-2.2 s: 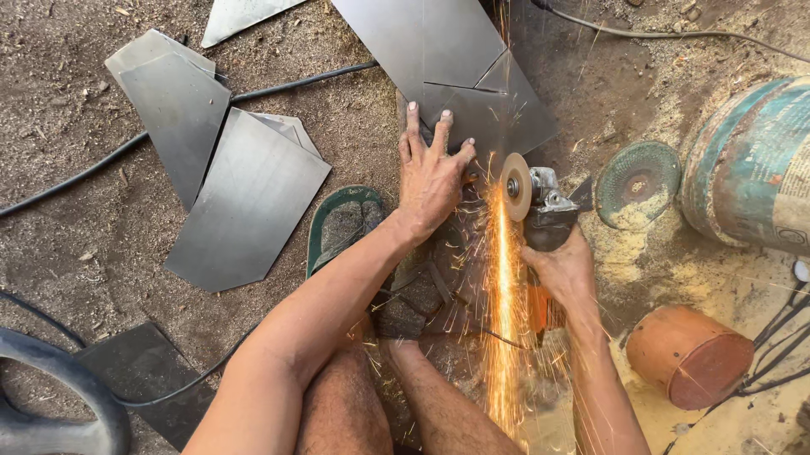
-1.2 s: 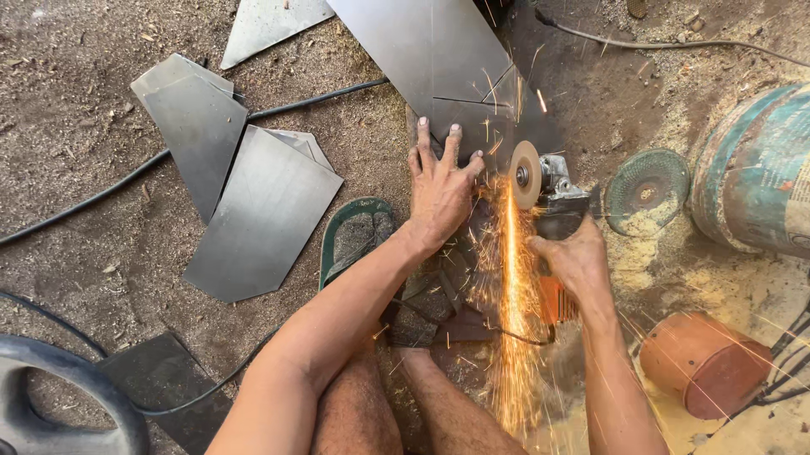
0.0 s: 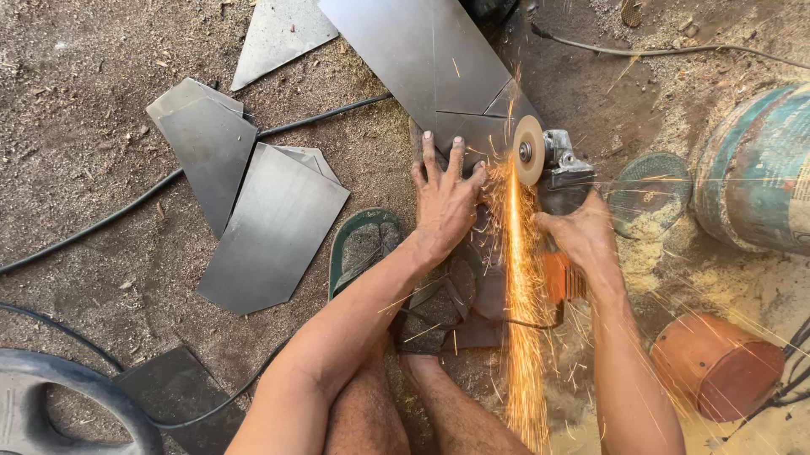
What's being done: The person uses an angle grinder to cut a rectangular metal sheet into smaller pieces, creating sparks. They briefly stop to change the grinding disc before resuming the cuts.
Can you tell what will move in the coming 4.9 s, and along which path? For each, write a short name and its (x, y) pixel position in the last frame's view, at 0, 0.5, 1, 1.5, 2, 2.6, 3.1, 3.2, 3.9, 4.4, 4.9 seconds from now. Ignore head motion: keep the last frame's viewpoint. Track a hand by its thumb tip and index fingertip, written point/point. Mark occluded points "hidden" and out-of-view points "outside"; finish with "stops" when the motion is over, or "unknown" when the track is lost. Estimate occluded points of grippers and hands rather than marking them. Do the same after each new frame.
orange and black angle grinder: (562, 193) (564, 183) (563, 174) (561, 170) (557, 224) (558, 266) (561, 260) (561, 259) (561, 261) (557, 269) (558, 260)
right hand: (535, 217)/(550, 194) (536, 210)/(552, 189) (538, 201)/(551, 185) (535, 196)/(550, 178) (536, 249)/(551, 227) (534, 291)/(555, 270) (537, 285)/(556, 263) (537, 285)/(557, 263) (535, 286)/(555, 266) (533, 292)/(554, 270) (535, 284)/(558, 265)

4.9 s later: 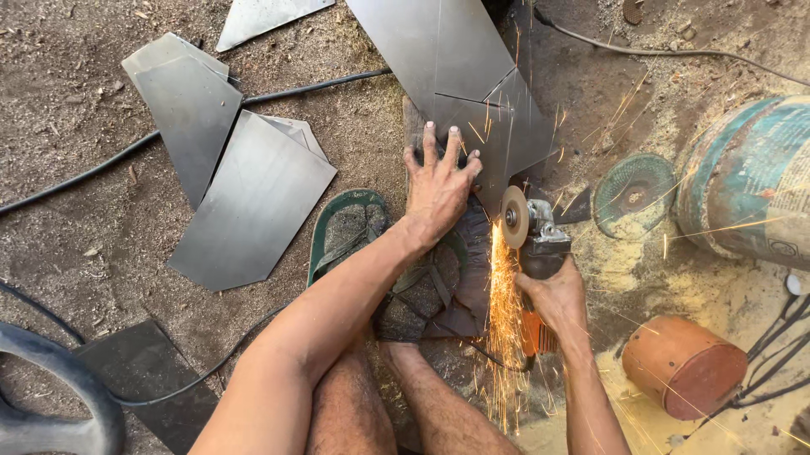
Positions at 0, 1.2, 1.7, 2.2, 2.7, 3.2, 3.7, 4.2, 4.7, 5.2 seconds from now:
orange and black angle grinder: (542, 257) (543, 253) (542, 250) (545, 245) (534, 245) (530, 233) (530, 230) stops
right hand: (517, 279)/(541, 262) (518, 275)/(540, 261) (517, 272)/(535, 256) (516, 267)/(543, 247) (511, 267)/(528, 246) (505, 256)/(529, 241) (506, 254)/(525, 238) (507, 251)/(522, 234) (508, 247)/(527, 228) (511, 253)/(526, 235)

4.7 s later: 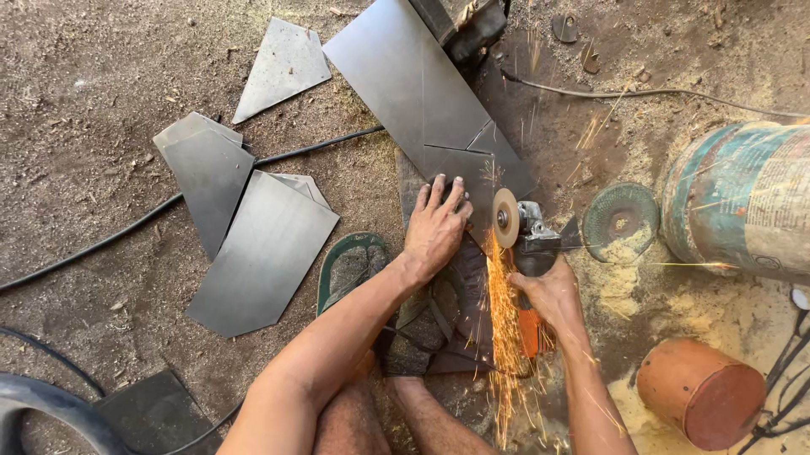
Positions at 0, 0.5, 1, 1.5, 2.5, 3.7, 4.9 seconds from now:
orange and black angle grinder: (534, 254) (534, 259) (537, 255) (549, 266) (536, 260) (542, 251) (543, 246)
left hand: (455, 220)/(464, 202) (457, 219)/(466, 204) (459, 222)/(468, 204) (404, 131)/(385, 133) (402, 119)/(400, 111) (405, 118)/(403, 113) (409, 120)/(406, 115)

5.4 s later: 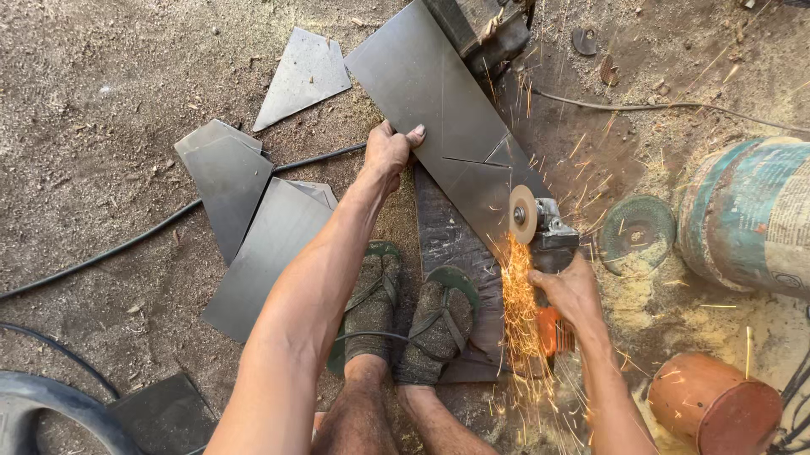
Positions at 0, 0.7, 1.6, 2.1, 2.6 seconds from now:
orange and black angle grinder: (552, 253) (550, 250) (549, 244) (551, 239) (552, 234)

